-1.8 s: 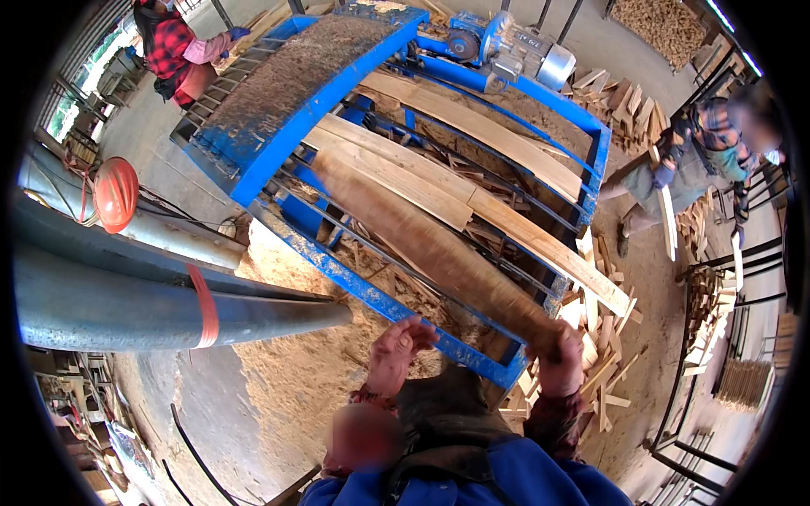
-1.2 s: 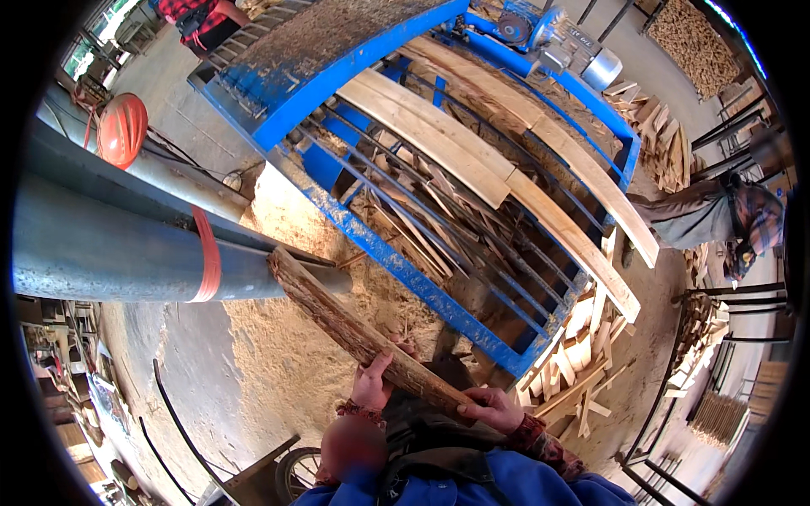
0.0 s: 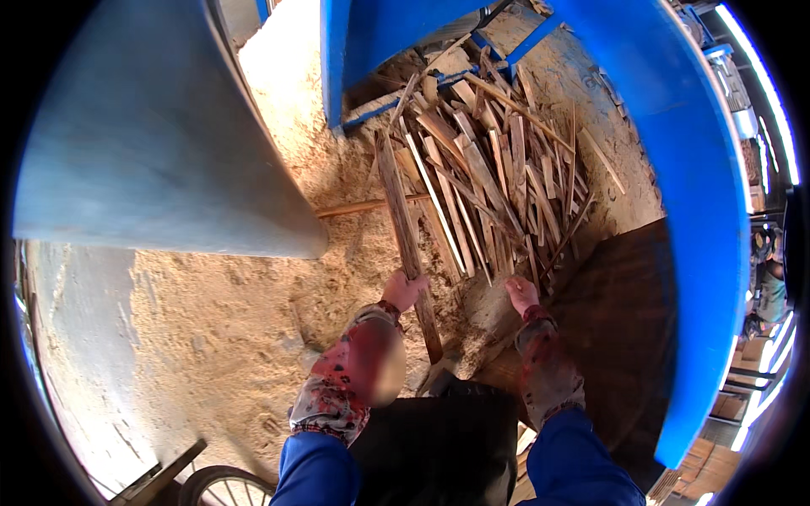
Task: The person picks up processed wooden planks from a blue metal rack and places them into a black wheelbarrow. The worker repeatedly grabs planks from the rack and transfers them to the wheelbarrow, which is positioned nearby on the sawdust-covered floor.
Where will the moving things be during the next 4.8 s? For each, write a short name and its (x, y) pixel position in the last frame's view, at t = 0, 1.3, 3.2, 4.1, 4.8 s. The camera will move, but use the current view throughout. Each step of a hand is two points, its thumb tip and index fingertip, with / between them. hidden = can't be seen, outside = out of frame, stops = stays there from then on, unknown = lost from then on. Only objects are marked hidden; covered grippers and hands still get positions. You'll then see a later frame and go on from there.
dark bark-edged plank: (405, 240) (414, 207) hidden hidden hidden
bundle of wood offcuts: (471, 202) (471, 202) (463, 271) (446, 366) (407, 462)
left hand: (428, 276)/(420, 286) (436, 228)/(430, 226) (451, 269)/(443, 278) (426, 374)/(428, 374) (383, 479)/(397, 468)
right hand: (505, 282)/(509, 280) (516, 201)/(521, 204) (486, 277)/(488, 271) (479, 380)/(477, 366) (433, 475)/(431, 460)

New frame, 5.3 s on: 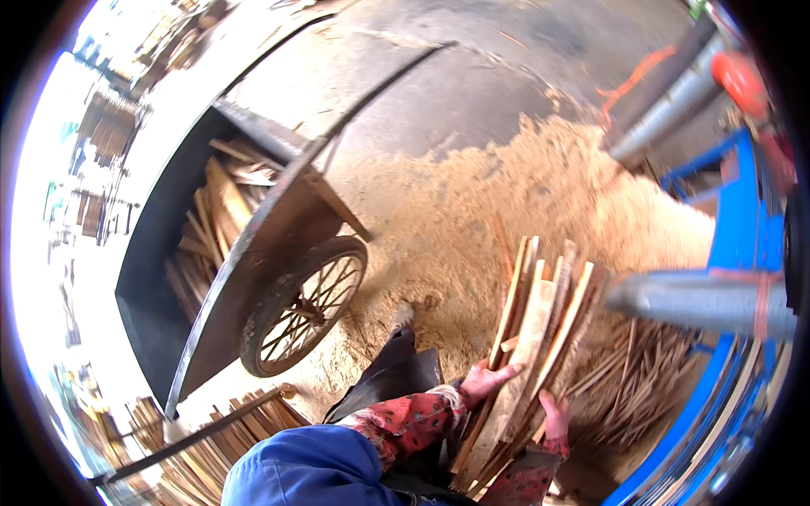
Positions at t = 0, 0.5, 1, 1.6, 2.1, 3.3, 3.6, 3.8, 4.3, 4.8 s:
bundle of wood offcuts: (529, 361) (531, 254) (280, 238) (209, 210) stops
thin pale wood strip: hidden hidden hidden (211, 274) (207, 285) (210, 172) (240, 163) stops
left hand: (516, 367)/(510, 362) (476, 352)/(463, 301) (201, 315)/(216, 292) (191, 271)/(200, 281) (203, 285)/(207, 274) (195, 177)/(204, 177) (282, 183)/(276, 176) (300, 189)/(294, 177) (287, 223)/(292, 221) (270, 185)/(268, 196)
right hand: (544, 394)/(546, 386) (553, 367)/(574, 324) (232, 295)/(258, 270) (210, 263)/(230, 241) (228, 261)/(235, 245) (416, 340)/(423, 341) (442, 375)/(448, 378) (446, 386)/(451, 390) (422, 375)/(426, 378) (418, 390)/(424, 400)

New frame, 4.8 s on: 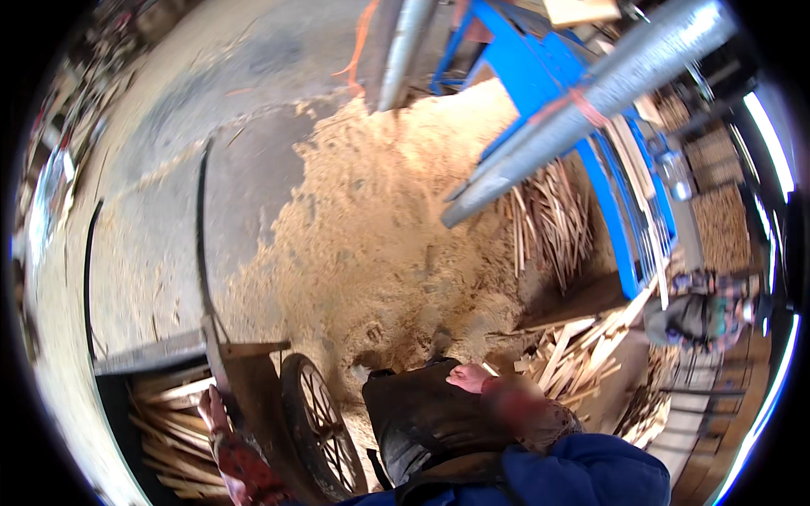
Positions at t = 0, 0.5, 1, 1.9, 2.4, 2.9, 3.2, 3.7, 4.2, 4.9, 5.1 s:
left hand: (212, 382)/(219, 392) (310, 350)/(308, 349) (424, 331)/(424, 328) (543, 229)/(538, 231) (588, 224)/(582, 226) (589, 213)/(584, 214) (573, 204)/(569, 205) (572, 200)/(568, 201) (586, 207)/(583, 207) (596, 225)/(591, 224) (599, 220)/(594, 218)
right hand: (448, 381)/(457, 381) (492, 352)/(494, 354) (522, 321)/(520, 323) (583, 275)/(579, 275) (618, 257)/(613, 257) (635, 238)/(630, 239) (641, 222)/(640, 224) (634, 217)/(631, 218) (622, 233)/(622, 230) stops

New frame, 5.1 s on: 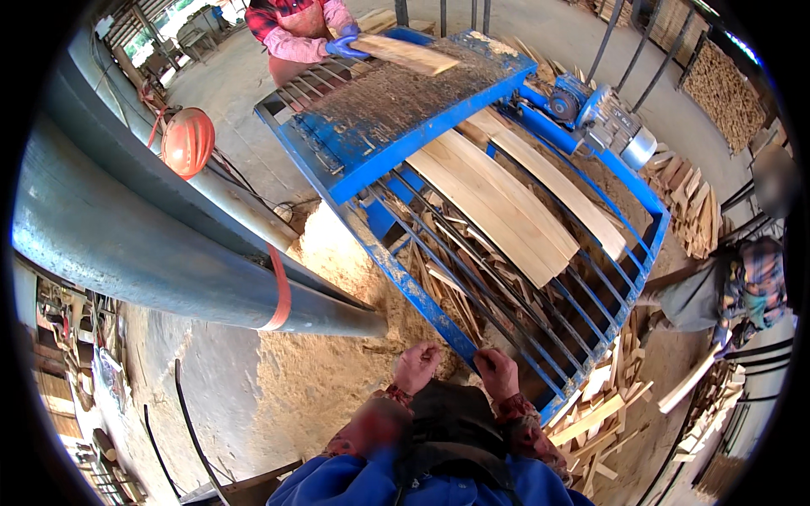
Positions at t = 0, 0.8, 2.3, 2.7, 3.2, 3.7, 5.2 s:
light tan plank: hidden hidden (575, 234) (576, 235) (610, 219) (545, 287) (458, 306)
pale plank with reddish bark edge: hidden hidden (617, 220) (617, 220) (617, 220) (617, 220) (603, 262)
left hand: (440, 354)/(438, 349) (469, 329)/(465, 315) (470, 340)/(473, 334) (469, 337)/(470, 333) (479, 331)/(480, 326) (530, 266)/(560, 268) (494, 302)/(495, 300)
right hand: (479, 358)/(480, 354) (479, 355)/(481, 351) (639, 324)/(638, 326) (629, 290)/(632, 296) (682, 254)/(676, 253) (637, 363)/(627, 357) (616, 368)/(631, 352)

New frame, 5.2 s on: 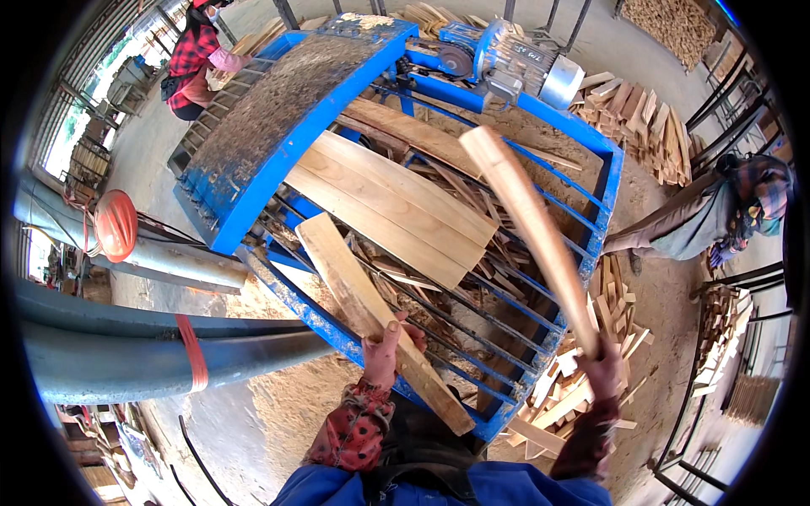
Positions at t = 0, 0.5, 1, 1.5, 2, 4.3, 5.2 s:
light tan plank: (377, 321) (345, 326) (336, 338) (338, 337) (329, 352) hidden hidden
pale plank with reddish bark edge: (539, 235) (366, 311) (342, 326) (344, 331) (335, 348) hidden hidden
left hand: (396, 322)/(404, 314) (384, 342)/(376, 329) (351, 339)/(368, 336) (365, 373)/(374, 360) (356, 414)/(365, 402) (335, 469)/(341, 470) (328, 414)/(334, 416)
right hand: (579, 357)/(596, 334) (436, 417)/(456, 385) (392, 436)/(405, 400) (393, 436)/(400, 415) (366, 459)/(374, 439) (403, 438)/(407, 433) (396, 427)/(404, 425)

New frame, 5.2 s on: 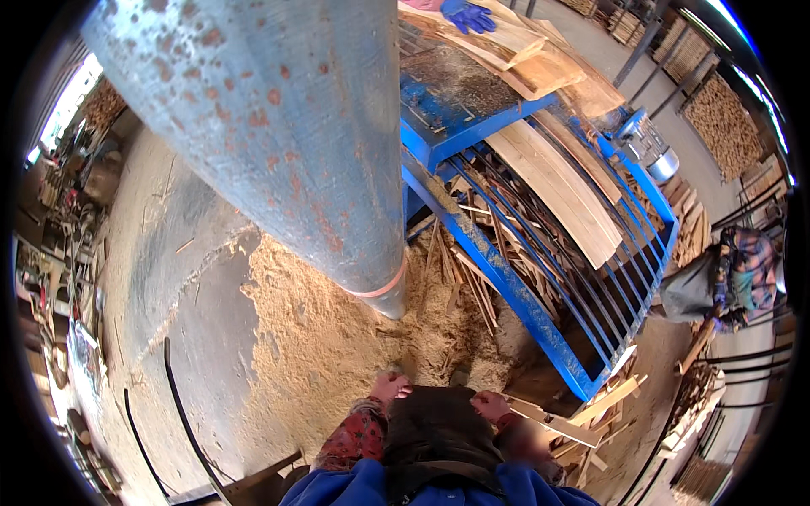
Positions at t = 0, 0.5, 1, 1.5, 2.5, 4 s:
thick orange-brown bark slab: (696, 347) (696, 347) (696, 347) (576, 359) (388, 428) hidden
left hand: (406, 376)/(408, 380) (387, 371)/(388, 373) (436, 341)/(438, 344) (527, 352)/(526, 344) (378, 486)/(376, 480) (394, 432)/(398, 430)
right hand: (470, 400)/(473, 400) (460, 387)/(465, 385) (473, 362)/(476, 362) (479, 405)/(484, 402) (480, 384)/(481, 384) (475, 386)/(478, 385)

